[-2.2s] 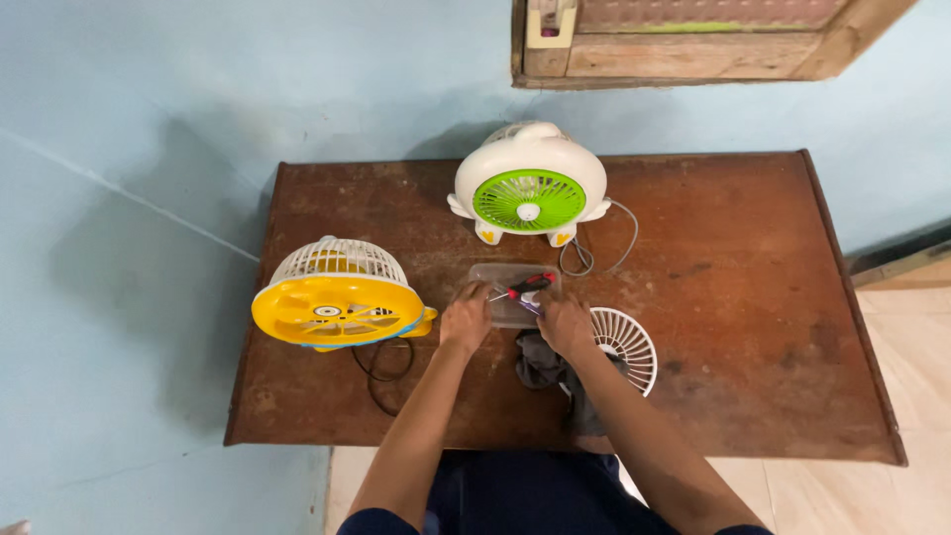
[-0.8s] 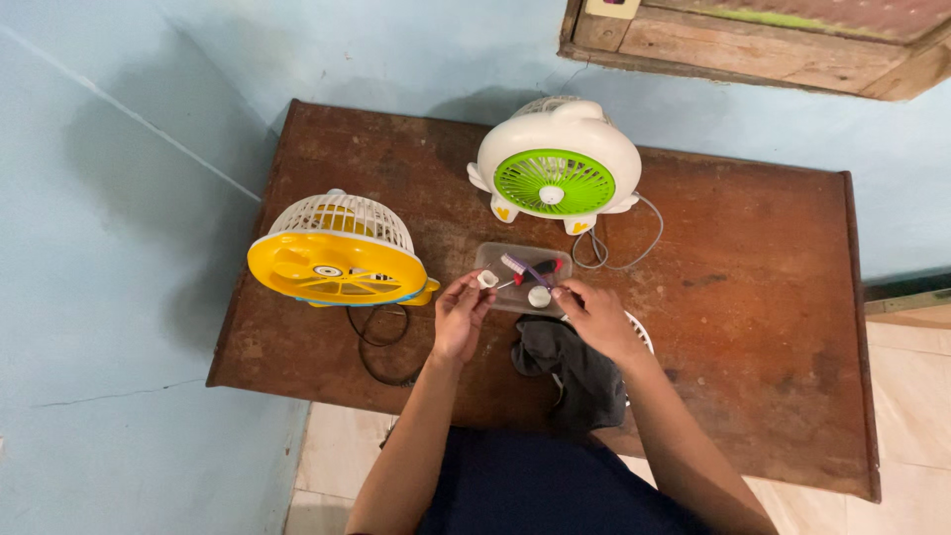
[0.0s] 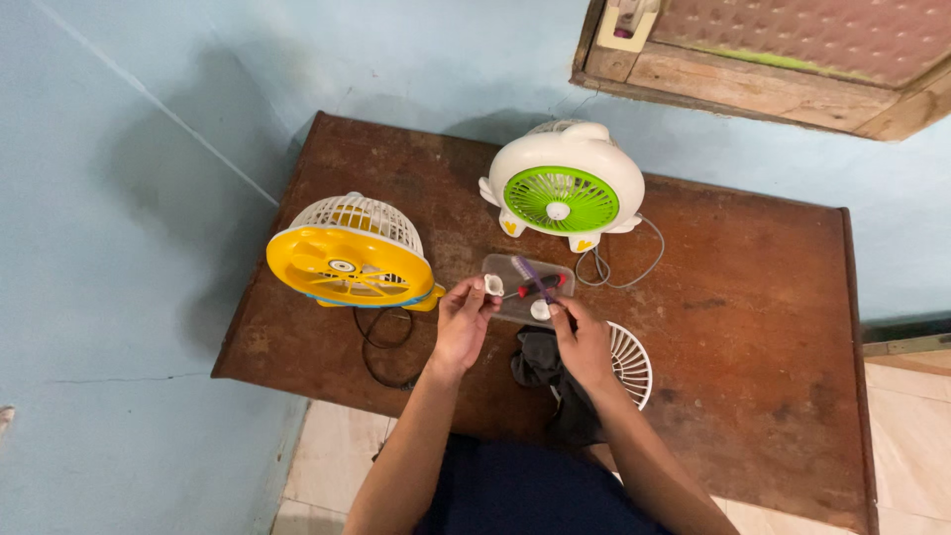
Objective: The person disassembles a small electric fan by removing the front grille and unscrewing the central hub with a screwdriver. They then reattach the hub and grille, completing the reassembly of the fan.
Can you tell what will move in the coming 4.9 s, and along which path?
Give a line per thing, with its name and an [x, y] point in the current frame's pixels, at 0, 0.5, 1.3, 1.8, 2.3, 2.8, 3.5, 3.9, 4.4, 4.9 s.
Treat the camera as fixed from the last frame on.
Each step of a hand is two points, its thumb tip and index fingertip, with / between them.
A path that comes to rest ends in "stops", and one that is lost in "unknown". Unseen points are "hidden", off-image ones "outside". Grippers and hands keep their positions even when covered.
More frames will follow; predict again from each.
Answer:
purple toothbrush: [536, 281] [502, 308] [505, 316] [487, 335] [483, 352] [432, 346] [367, 374] [357, 399] [376, 403] [462, 391]
small white plastic hub piece: [493, 284] [477, 295] [465, 309] [457, 318] [452, 325] [387, 324] [341, 353] [343, 365] [353, 383] [388, 391]
left hand: [476, 284]/[489, 282] [467, 297]/[478, 295] [449, 313]/[464, 303] [443, 322]/[449, 305] [452, 330]/[449, 311] [388, 324]/[383, 319] [322, 346]/[331, 349] [325, 361]/[336, 360] [337, 371]/[336, 380] [378, 380]/[375, 384]
right hand: [552, 309]/[556, 300] [527, 329]/[529, 317] [526, 347]/[528, 336] [512, 357]/[514, 342] [505, 366]/[494, 385] [444, 360]/[454, 351] [380, 407]/[386, 404] [376, 428]/[391, 413] [400, 427]/[410, 411] [478, 413]/[489, 400]

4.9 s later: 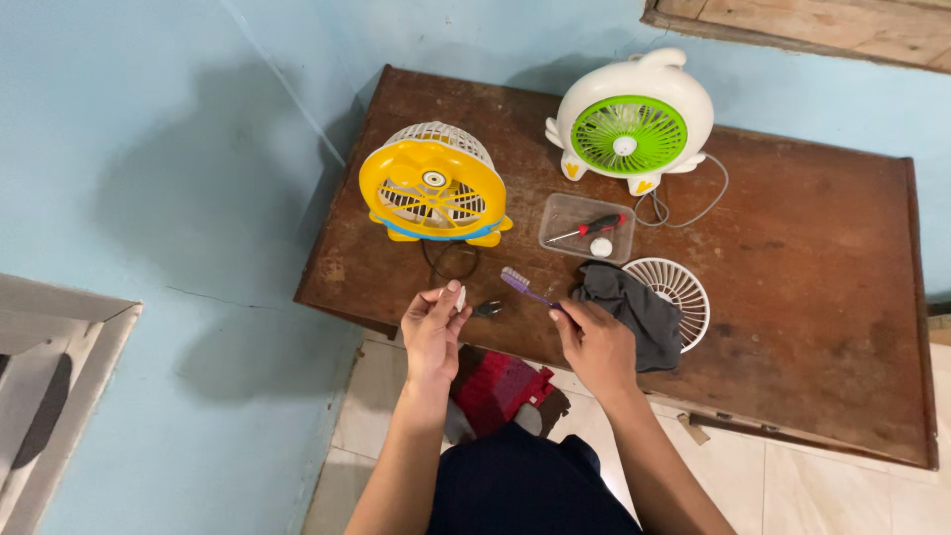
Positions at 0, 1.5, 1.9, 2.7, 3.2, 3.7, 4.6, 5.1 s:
purple toothbrush: [533, 294] [374, 306] [351, 313] [400, 296] [388, 327] [324, 376] [485, 281] [526, 273]
small white plastic hub piece: [459, 299] [348, 293] [331, 296] hidden hidden hidden hidden hidden
left hand: [451, 287]/[447, 293] [318, 308]/[309, 299] [291, 316]/[284, 310] [297, 326]/[301, 320] [334, 372]/[338, 361] [347, 388]/[356, 371] [477, 304]/[477, 292] [489, 322]/[483, 299]
right hand: [549, 313]/[557, 304] [388, 324]/[397, 317] [361, 329]/[371, 324] [414, 313]/[424, 310] [414, 339]/[408, 339] [352, 390]/[345, 382] [499, 327]/[502, 322] [532, 306]/[537, 303]

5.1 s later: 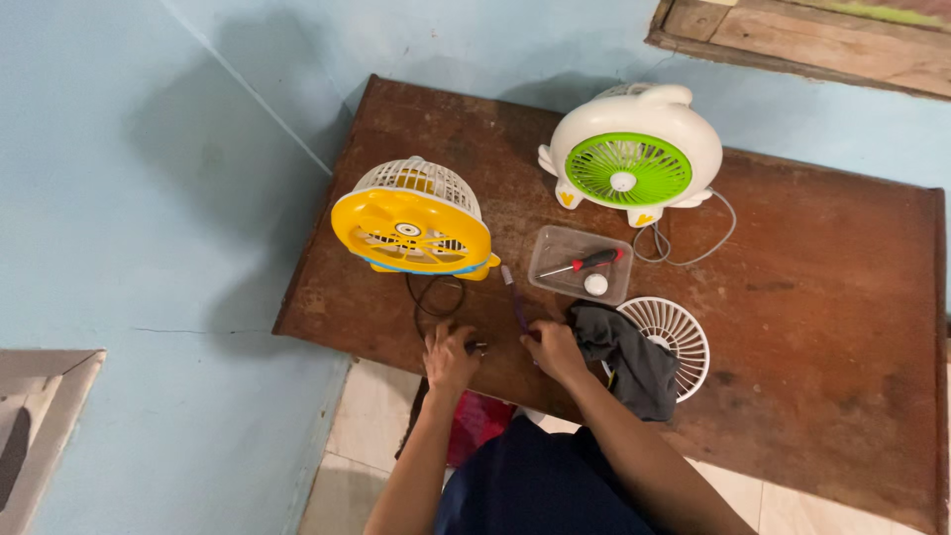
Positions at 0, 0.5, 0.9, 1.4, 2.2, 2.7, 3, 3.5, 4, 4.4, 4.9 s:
purple toothbrush: [517, 302] [422, 299] stops
small white plastic hub piece: hidden hidden hidden hidden [494, 348] [474, 383] [460, 407] [432, 456] [304, 458] [213, 415] [247, 326]
left hand: [477, 353]/[471, 327] [451, 356]/[450, 343] [387, 409]/[386, 399] [428, 413]/[425, 404] [511, 403]/[508, 395] [501, 397]/[500, 390] [501, 405]/[501, 398] [433, 450]/[429, 444] [317, 448]/[317, 437] [233, 402]/[237, 392] [258, 312]/[265, 303]
right hand: [522, 336]/[528, 332] [504, 330]/[512, 318] [428, 397]/[428, 384] [462, 400]/[458, 395] [518, 384]/[511, 379] [498, 342]/[491, 327] [507, 348]/[503, 342] [437, 444]/[435, 432] [330, 445]/[326, 431] [261, 401]/[262, 378] [287, 323]/[298, 302]

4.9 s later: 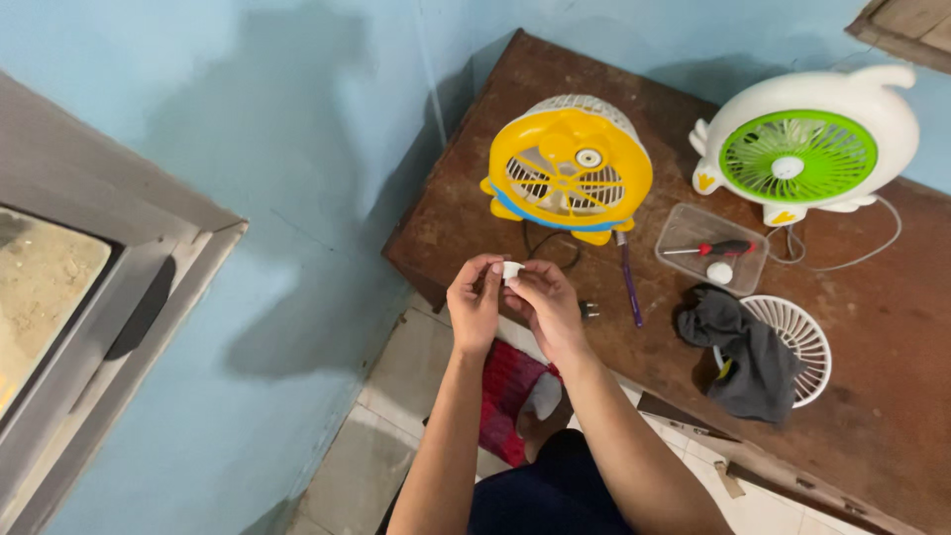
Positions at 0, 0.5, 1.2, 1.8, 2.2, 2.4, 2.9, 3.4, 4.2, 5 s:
small white plastic hub piece: [511, 270] [526, 231] [546, 214] stops
red and black screwdriver: [716, 248] [716, 248] [716, 248] [716, 248] [716, 248] [716, 248] [716, 248] [716, 248] [721, 269] [707, 226]
left hand: [498, 263]/[503, 257] [513, 235]/[516, 231] [530, 217]/[531, 205] [533, 213]/[533, 203] [534, 211]/[533, 203] [533, 212]/[532, 204] [533, 213]/[530, 208] [540, 259]/[545, 253] [688, 281]/[696, 266] [694, 256]/[686, 226]
right hand: [518, 277]/[524, 263] [525, 249]/[536, 245] [546, 232]/[555, 232] [550, 228]/[555, 231] [554, 227]/[558, 231] [564, 226]/[568, 224] [560, 224]/[566, 221] [603, 267]/[605, 260] [738, 318]/[735, 309] [691, 263]/[687, 256]

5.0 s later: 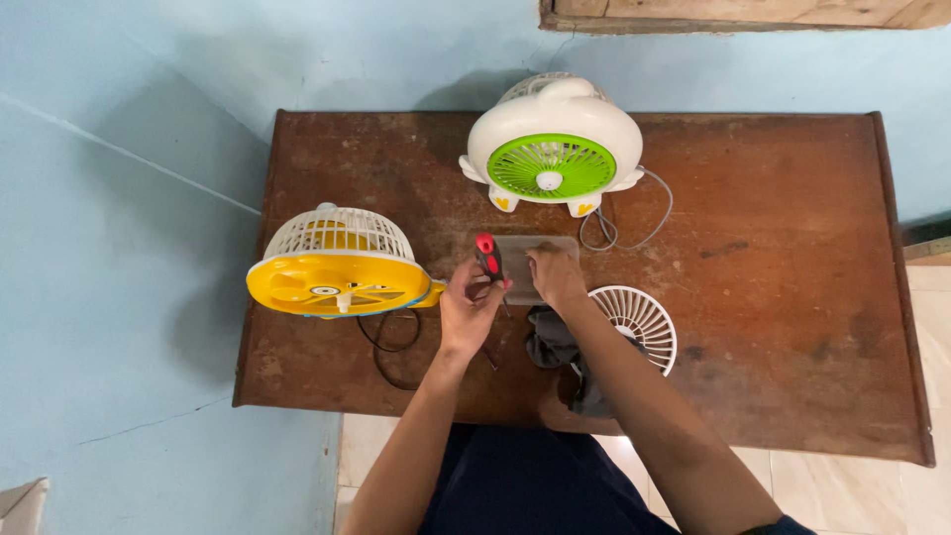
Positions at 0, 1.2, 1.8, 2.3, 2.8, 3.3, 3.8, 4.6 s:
red and black screwdriver: [489, 262] [516, 313] [490, 364] [401, 397] [323, 394] [323, 378] [326, 371] [330, 365]
left hand: [500, 284]/[484, 254] [515, 323]/[481, 298] [494, 366]/[463, 355] [418, 403]/[414, 370] [336, 393]/[349, 372] [339, 377]/[340, 359] [342, 366]/[343, 350] [345, 362]/[347, 345]
right hand: [531, 262]/[527, 254] [623, 308]/[615, 299] [591, 328]/[584, 323] [471, 344]/[471, 341] [343, 368]/[343, 356] [343, 400]/[355, 367] [340, 395]/[353, 364] [340, 389]/[356, 358]

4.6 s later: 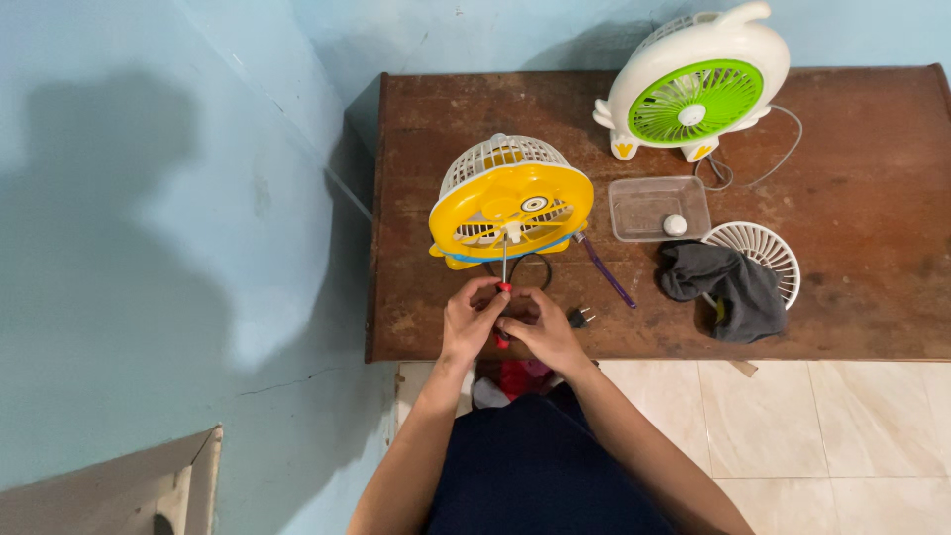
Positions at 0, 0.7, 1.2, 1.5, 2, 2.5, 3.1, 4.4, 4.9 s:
left hand: [504, 297]/[499, 283] [502, 291]/[500, 277] [513, 287]/[504, 274] [505, 278]/[507, 270] [521, 280]/[516, 271] [513, 285]/[520, 272] [521, 282]/[519, 273] [495, 256]/[482, 235] [501, 246]/[494, 225]
right hand: [502, 323]/[507, 296] [513, 313]/[509, 291] [513, 308]/[513, 295] [525, 300]/[520, 284] [517, 313]/[528, 298] [530, 307]/[526, 293] [523, 315]/[539, 302] [520, 316]/[533, 303] [508, 319]/[522, 295]

